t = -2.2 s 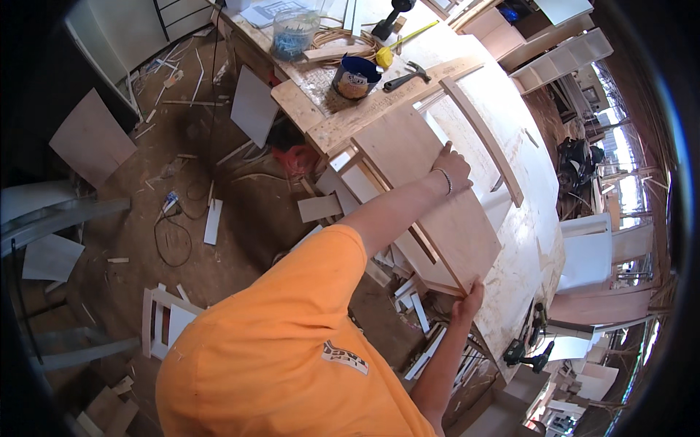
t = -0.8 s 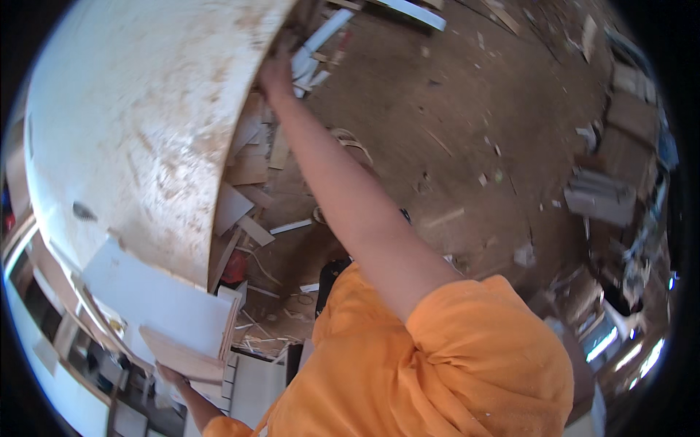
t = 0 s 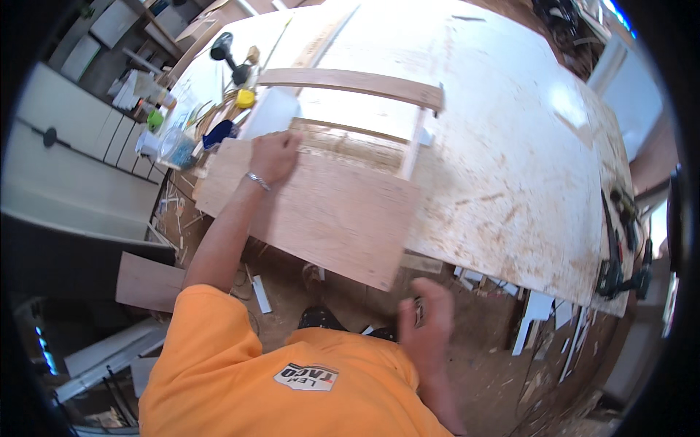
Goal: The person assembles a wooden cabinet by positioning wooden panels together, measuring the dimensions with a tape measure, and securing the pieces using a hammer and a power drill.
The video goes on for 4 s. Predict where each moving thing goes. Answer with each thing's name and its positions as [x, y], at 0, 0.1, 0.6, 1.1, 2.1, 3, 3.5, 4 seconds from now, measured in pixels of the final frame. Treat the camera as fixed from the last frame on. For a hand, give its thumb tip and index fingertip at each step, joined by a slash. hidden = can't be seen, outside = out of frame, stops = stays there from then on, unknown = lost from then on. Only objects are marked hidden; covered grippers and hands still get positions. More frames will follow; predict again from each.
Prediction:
wooden cabinet frame: [334, 180] [328, 181] [297, 167] [308, 174] [344, 165] [347, 154] [352, 150] [352, 151]
left hand: [298, 135]/[292, 145] [295, 137]/[290, 135] [294, 94]/[283, 78] [307, 82]/[294, 66] [301, 77]/[311, 60] [309, 70]/[317, 52] stops
right hand: [410, 303]/[420, 285] [321, 302]/[321, 270] [317, 257]/[303, 214] [321, 243]/[319, 201] [279, 218]/[284, 186] [287, 200]/[292, 169] [292, 194]/[294, 165] unknown

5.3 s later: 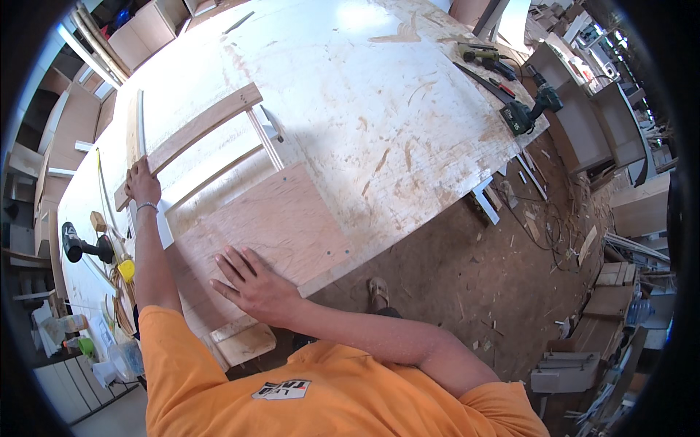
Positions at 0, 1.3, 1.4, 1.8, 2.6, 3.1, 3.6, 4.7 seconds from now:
wooden cabinet frame: [235, 208] [210, 202] [216, 204] [213, 181] [215, 156] [207, 161] [200, 165] [211, 154]
left hand: [150, 178]/[144, 157] [147, 219]/[137, 223] [150, 219]/[143, 220] [136, 207]/[135, 210] [132, 176]/[131, 179] [119, 188]/[116, 198] [119, 184]/[118, 193] [152, 159]/[150, 169]
right hand: [237, 300]/[216, 279] [220, 297]/[201, 253] [221, 296]/[203, 253] [210, 281]/[195, 236] [192, 239]/[182, 192] [178, 247]/[169, 198] [175, 239]/[169, 192] [175, 204]/[171, 186]

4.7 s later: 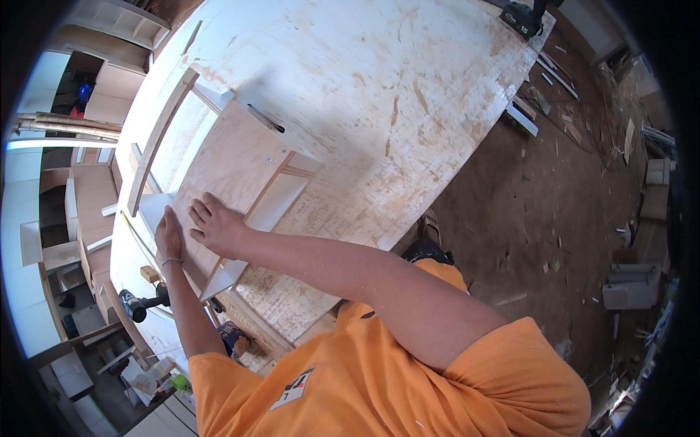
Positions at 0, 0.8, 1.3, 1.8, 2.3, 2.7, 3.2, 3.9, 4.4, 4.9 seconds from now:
wooden cabinet frame: [219, 175] [227, 195] [214, 181] [208, 174] [202, 232] [236, 264] [496, 123] [412, 50] [425, 56] [442, 36]
left hand: [167, 206]/[171, 213] [186, 233]/[195, 246] [178, 217]/[185, 231] [167, 205]/[176, 220] [177, 293]/[198, 300] [189, 381]/[216, 380] [459, 100]/[429, 144] [374, 21]/[352, 42] [373, 25]/[358, 51] [411, 26]/[391, 26]
right hand: [204, 240]/[193, 224] [250, 274]/[220, 261] [235, 254]/[206, 241] [213, 241]/[197, 229] [291, 304]/[254, 303] [439, 301]/[440, 273] [621, 174]/[603, 173] [528, 113]/[515, 115] [504, 88]/[482, 81] [524, 89]/[517, 95]

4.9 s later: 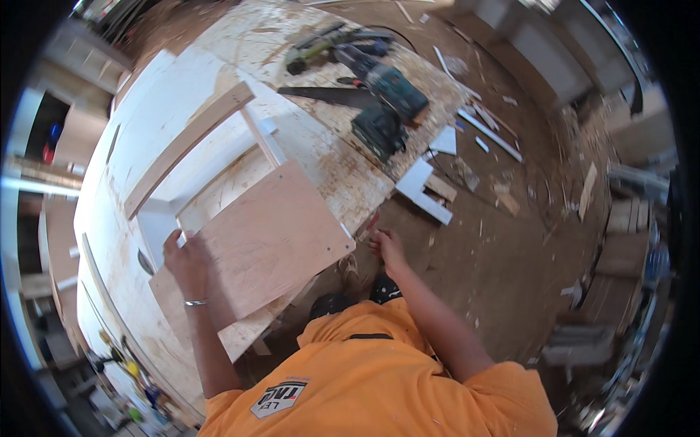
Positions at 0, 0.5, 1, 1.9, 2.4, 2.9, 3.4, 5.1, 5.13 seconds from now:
wooden cabinet frame: [241, 213] [227, 236] [212, 228] [180, 183] [143, 141] [187, 186] stops
teal cordless drill: [386, 107] [386, 107] [386, 107] [379, 102] [442, 153] [449, 227] [448, 234] [522, 234] [535, 230]
small blue screw: hidden hidden hidden hidden hidden [323, 90] [323, 90] [330, 24] outside
left hand: [190, 236]/[181, 232] [224, 346]/[226, 356] [161, 328]/[179, 324] [89, 313]/[119, 335] outside/[581, 429] [301, 38]/[282, 58] [309, 30]/[287, 52] [324, 38]/[333, 33] [301, 5]/[310, 1]
right hand: [377, 228]/[375, 227] [341, 264]/[335, 249] [281, 96]/[273, 99] [378, 130]/[383, 112] [429, 176]/[413, 165] [426, 255]/[432, 233] [415, 266]/[423, 242] [503, 265]/[493, 229] [516, 256]/[501, 217]

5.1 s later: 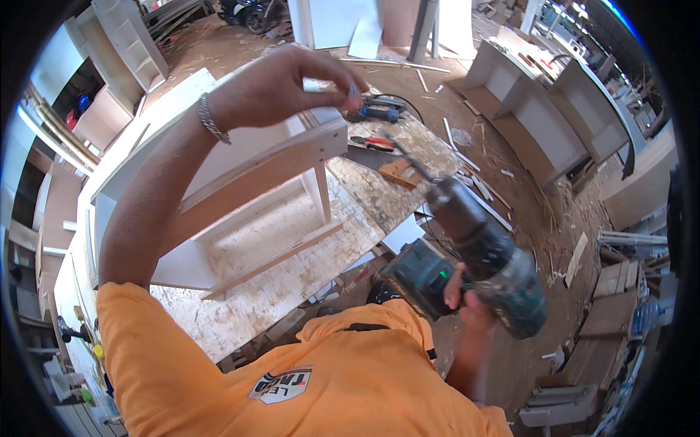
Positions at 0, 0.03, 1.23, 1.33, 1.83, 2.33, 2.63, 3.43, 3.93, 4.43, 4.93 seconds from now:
wooden cabinet frame: [235, 186] [235, 186] [255, 187] [254, 183] [253, 189] [248, 200] [239, 197] [226, 208] [228, 209] [228, 221] [224, 227]
teal cordless drill: [476, 257] [486, 253] [380, 109] [377, 105] [368, 99] [365, 98] [368, 91] [377, 105] [379, 90] stops
small blue screw: [352, 94] [345, 64] [259, 129] [257, 127] [255, 125] [259, 130] hidden hidden hidden hidden hidden
left hand: [348, 106]/[353, 103] [338, 81]/[343, 77] [272, 109]/[281, 126] [272, 107]/[279, 117] [266, 107]/[267, 109] [266, 109]/[273, 111] [296, 115]/[298, 120] [341, 146]/[334, 145] [329, 145]/[323, 142] [341, 149]/[332, 153] [354, 146]/[337, 153]
right hand: [465, 290]/[459, 264] [476, 281]/[466, 254] [399, 90]/[373, 102] [392, 87]/[367, 98] [371, 73]/[351, 85] [361, 71]/[345, 83] [365, 69]/[350, 79] [369, 74]/[358, 81] [380, 70]/[356, 72] [376, 71]/[352, 75] [378, 73]/[355, 78]

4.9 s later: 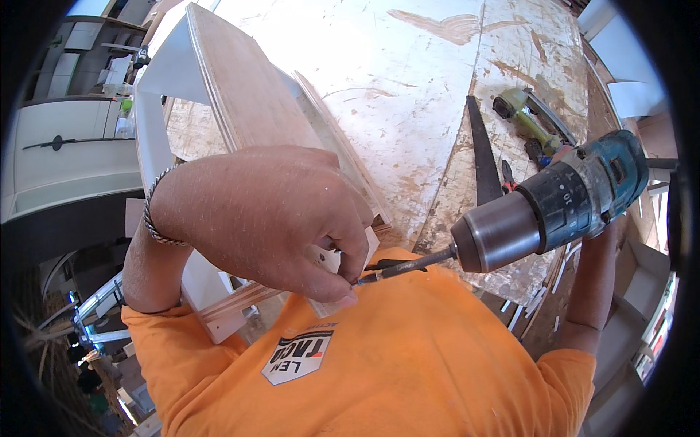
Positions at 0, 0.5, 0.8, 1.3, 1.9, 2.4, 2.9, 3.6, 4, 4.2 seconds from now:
wooden cabinet frame: [246, 158] [252, 153] [252, 163] [251, 163] [249, 166] [243, 167] [253, 184] [282, 147] stops
teal cordless drill: [556, 204] [570, 231] [565, 255] [538, 212] [542, 203] [521, 227] [510, 211] [486, 184] [516, 219] [516, 219]
left hand: [345, 303]/[332, 280] [338, 299]/[333, 272] [328, 283]/[338, 257] [344, 285]/[351, 268] [347, 293]/[351, 277] [356, 294]/[348, 275] outside/[167, 47] [101, 264]/[107, 264] [181, 241]/[185, 237] [222, 251]/[223, 252]
right hand: [585, 197]/[569, 153] [570, 278]/[577, 215] [572, 281]/[583, 213] [548, 233]/[553, 167] [560, 211]/[557, 152] [565, 199]/[551, 162] [496, 199]/[498, 202] [469, 197]/[491, 197] [387, 231]/[388, 220] [395, 274]/[398, 266]

